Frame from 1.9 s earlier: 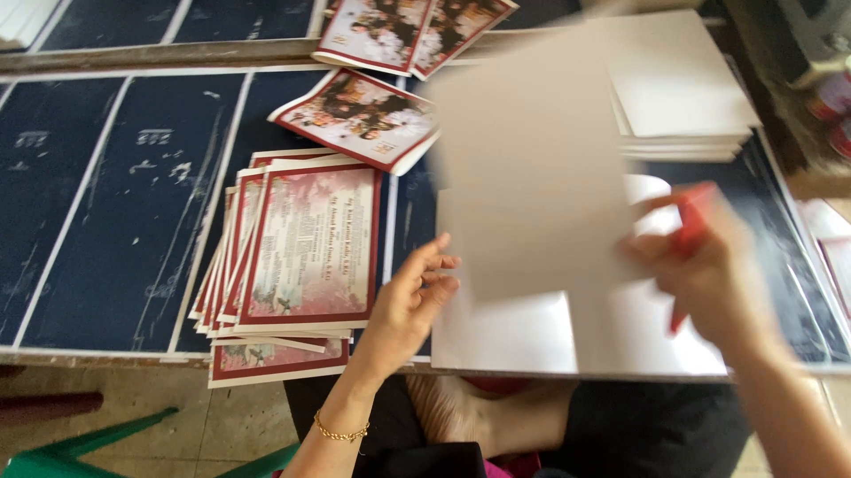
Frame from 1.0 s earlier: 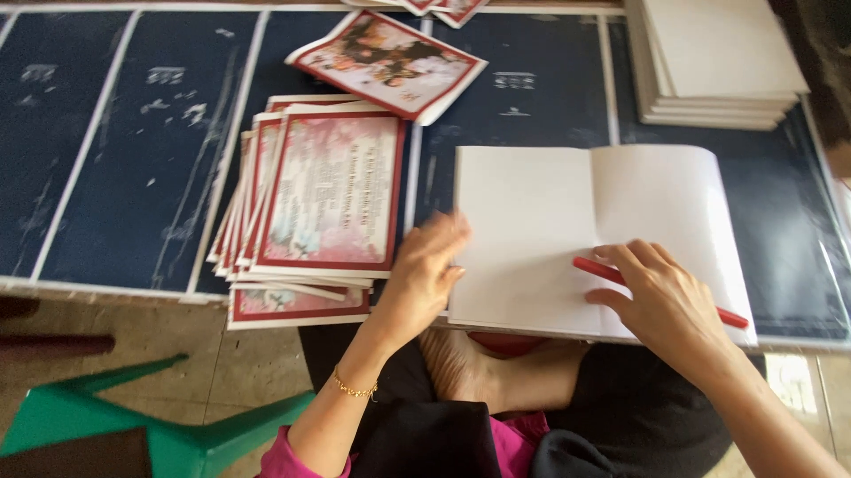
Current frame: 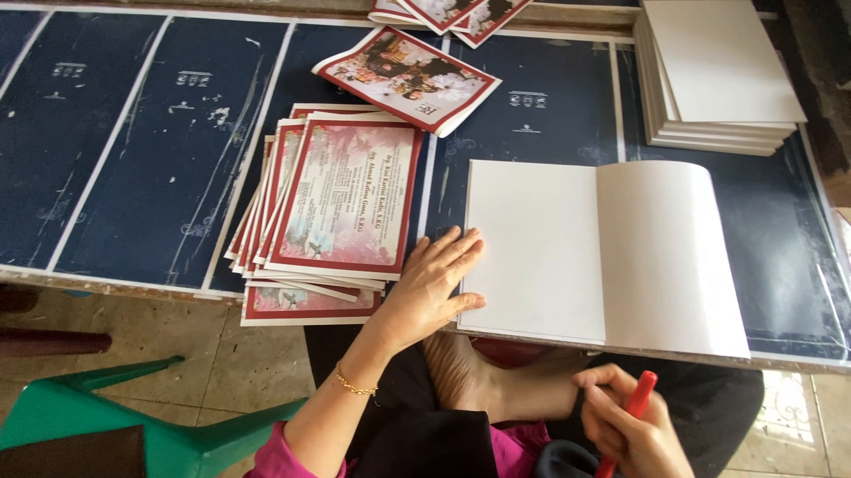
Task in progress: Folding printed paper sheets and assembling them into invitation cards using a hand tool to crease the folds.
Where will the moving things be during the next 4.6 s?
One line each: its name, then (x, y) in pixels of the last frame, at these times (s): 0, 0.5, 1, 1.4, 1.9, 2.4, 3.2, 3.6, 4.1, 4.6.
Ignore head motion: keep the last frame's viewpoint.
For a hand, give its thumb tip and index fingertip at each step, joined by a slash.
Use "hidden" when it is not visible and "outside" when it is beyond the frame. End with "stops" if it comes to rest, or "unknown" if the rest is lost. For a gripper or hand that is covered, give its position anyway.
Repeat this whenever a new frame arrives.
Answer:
red creasing tool: (628, 422) (660, 332) (651, 314) (648, 314) (589, 186) (637, 315) (621, 320) (534, 194) (612, 190) (579, 363)
red-bordered printed invitation sheet: (602, 256) (577, 232) (576, 231) (576, 230) (574, 234) (572, 233) (580, 220) (338, 192) (329, 201) (329, 201)
white insert board: (533, 250) (518, 229) (519, 174) (519, 172) hidden hidden hidden hidden hidden hidden
red-bordered printed invitation sheet: (407, 77) (407, 77) (407, 77) (407, 77) (407, 77) (407, 77) (407, 77) (407, 77) (482, 79) (550, 235)
left hand: (481, 304)/(484, 244) (507, 259)/(520, 232) (515, 282)/(516, 197) (514, 286)/(516, 201) (515, 290)/(512, 192) (517, 284)/(518, 225) (519, 248)/(514, 205) (256, 214)/(247, 177) (407, 254)/(415, 221) (495, 280)/(502, 251)
right hand: (597, 390)/(583, 375) (624, 319)/(609, 273) (577, 303)/(581, 256) (576, 305)/(580, 258) (535, 171)/(540, 178) (591, 285)/(594, 289) (583, 307)/(577, 303) (473, 189)/(479, 144) (568, 155)/(581, 174) (545, 345)/(525, 318)

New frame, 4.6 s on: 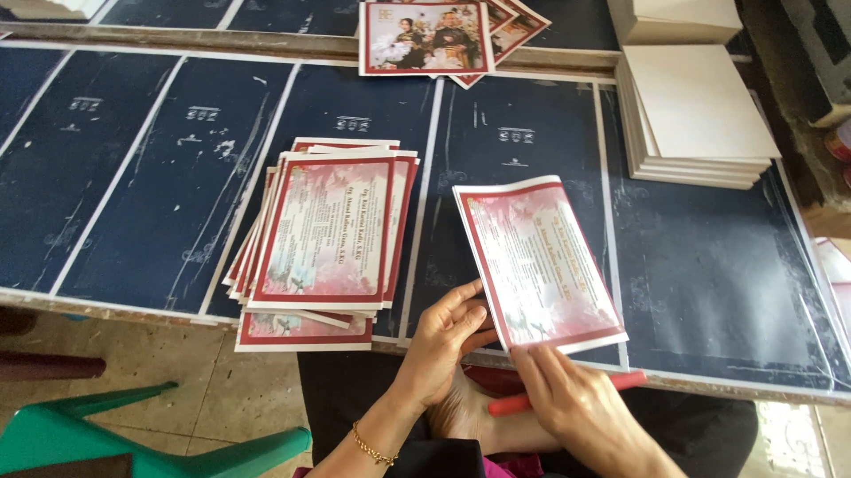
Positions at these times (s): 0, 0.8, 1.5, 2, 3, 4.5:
red creasing tool: (568, 393) (789, 359) (818, 148) (629, 297) (640, 330) (635, 328)
red-bordered printed invitation sheet: (539, 266) (582, 271) (576, 282) (616, 289) (580, 280) (562, 260)
white insert board: (698, 101) (698, 101) (709, 82) (539, 222) (510, 276) (497, 246)
left hand: (484, 309)/(492, 280) (451, 298)/(458, 256) (452, 309)/(456, 282) (468, 281)/(470, 249) (461, 322)/(468, 273) (505, 302)/(491, 220)
right hand: (534, 375)/(514, 346) (754, 355)/(766, 376) (762, 127)/(822, 110) (602, 299)/(616, 292) (578, 325)/(577, 293) (554, 316)/(559, 273)

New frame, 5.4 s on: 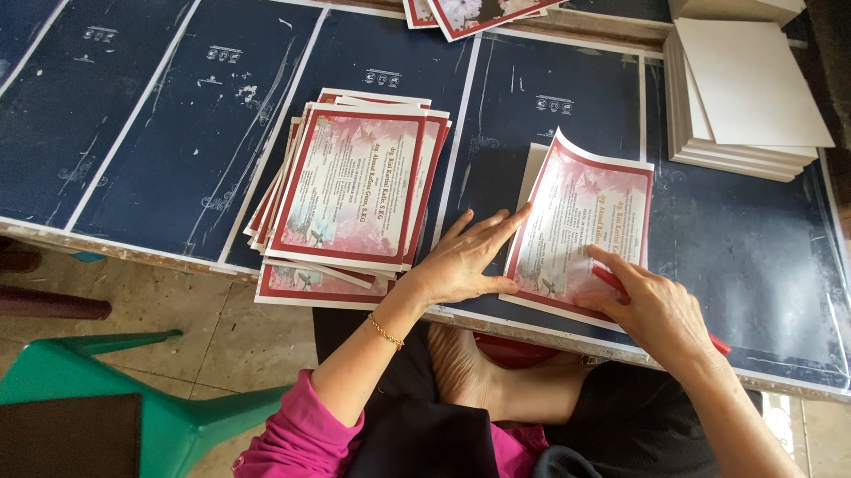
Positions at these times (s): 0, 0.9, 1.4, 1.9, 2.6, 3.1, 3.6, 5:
red creasing tool: (661, 309) (610, 325) (655, 240) (664, 307) (716, 258) (726, 258) (614, 340) (832, 146)
red-bordered printed invitation sheet: (582, 236) (580, 232) (583, 239) (525, 171) (405, 170) stops
red-bordered printed invitation sheet: hidden outside outside outside outside outside (612, 227) (608, 253)
left hand: (518, 292)/(531, 207) (518, 290)/(525, 226) (515, 284)/(546, 234) (440, 201)/(444, 166) (474, 33)/(475, 32) outside/(536, 3) (565, 269)/(552, 274) (488, 265)/(487, 262)
right hand: (585, 296)/(588, 251) (583, 302)/(557, 297) (608, 212)/(604, 217) (646, 295)/(611, 264) (690, 231)/(678, 213) (697, 228)/(691, 208) (559, 315)/(575, 288) (785, 159)/(824, 182)

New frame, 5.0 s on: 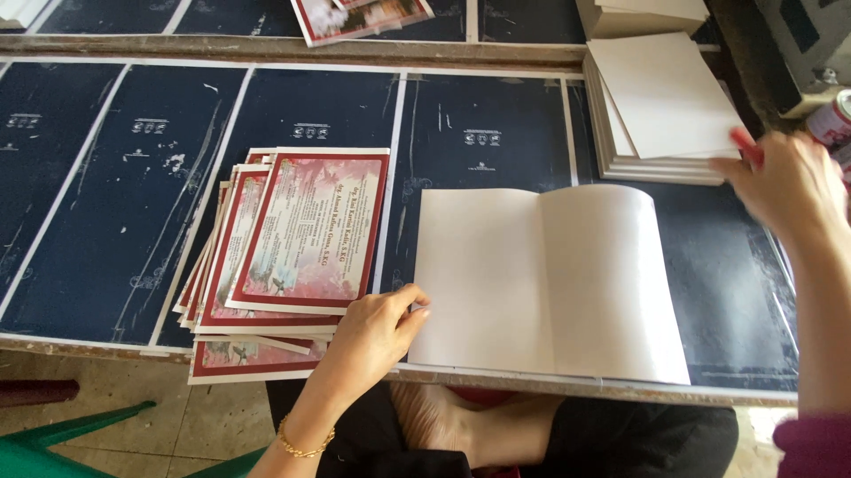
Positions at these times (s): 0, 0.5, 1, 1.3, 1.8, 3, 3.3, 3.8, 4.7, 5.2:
red creasing tool: (751, 149) (755, 112) (698, 221) (641, 333) (619, 334) (593, 457) (632, 413) (603, 327) (538, 247) (566, 357)
red-bordered printed invitation sheet: (314, 230) (289, 226) stops
red-bordered printed invitation sheet: (545, 283) (545, 284) (545, 281) (587, 288) (559, 283) (547, 298) (586, 287) (532, 262) stops
white insert board: (665, 96) (681, 97) (600, 169) (515, 244) (487, 275) (475, 296) (509, 283) (466, 222) (460, 197) hidden
left hand: (424, 312)/(425, 308) (377, 256)/(379, 226) (441, 261)/(443, 220) (429, 305)/(434, 259) (418, 326)/(418, 289) (420, 358)/(430, 304) (448, 334)/(461, 292) (478, 308)/(457, 232) (472, 331)/(453, 235) (471, 324)/(473, 264)
right hand: (711, 165)/(751, 183) (718, 135)/(739, 104) unknown

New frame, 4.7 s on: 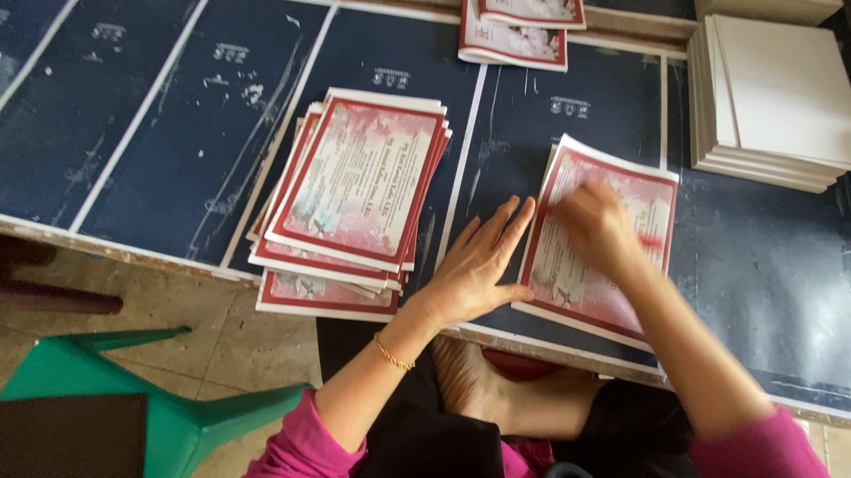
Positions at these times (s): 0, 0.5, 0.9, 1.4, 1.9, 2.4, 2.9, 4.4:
red creasing tool: (612, 228) (631, 341) (692, 197) (648, 353) (751, 286) (750, 275) (749, 276) (566, 353)
red-bordered printed invitation sheet: (598, 243) (598, 243) (596, 246) (597, 246) (360, 163) (344, 180) stops
red-bordered printed invitation sheet: (513, 42) (513, 42) (513, 42) (513, 42) (513, 42) (485, 13) outside (610, 274)
left hand: (534, 301)/(533, 201) (532, 295)/(543, 235) (538, 297)/(543, 252) (544, 253)/(531, 202) (281, 167)/(279, 133) (472, 43)/(453, 45) (548, 10)/outside (539, 328)/(539, 318)
right hand: (556, 208)/(557, 216) (583, 311)/(580, 309) (651, 175)/(657, 178) (606, 335)/(609, 340) (723, 256)/(734, 246) (698, 250)/(730, 245) (706, 251)/(733, 243) (534, 352)/(557, 347)

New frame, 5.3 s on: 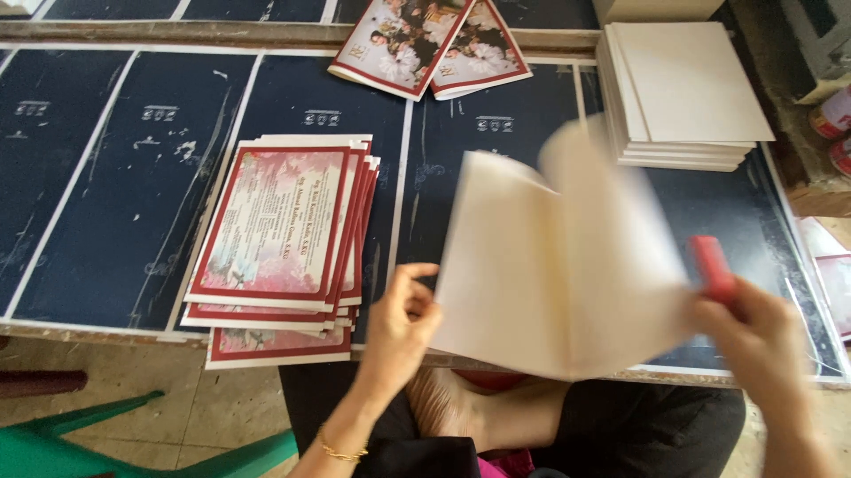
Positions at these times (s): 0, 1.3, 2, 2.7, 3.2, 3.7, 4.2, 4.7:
red creasing tool: (713, 272) (799, 159) (597, 322) (595, 321) (640, 425) (587, 306) (601, 315) (598, 315)
red-bordered printed invitation sheet: (558, 259) (550, 268) (569, 276) (542, 280) (552, 300) (536, 248) (531, 249) (528, 252)
white insert board: (691, 82) (683, 86) (490, 265) (489, 275) (496, 285) (478, 247) (482, 190) (482, 183)
left hand: (438, 308)/(439, 276) (433, 286)/(428, 263) (419, 324)/(416, 285) (431, 344)/(433, 287) (439, 351)/(444, 292) (465, 274)/(475, 241) (482, 314)/(481, 237) (478, 315)/(474, 235)
right hand: (693, 313)/(695, 317) (729, 156)/(759, 135) (551, 335)/(564, 312) (548, 335)/(545, 296) (601, 425)/(591, 411) (573, 311)/(560, 262) (537, 314)/(538, 270) (545, 311)/(531, 272)

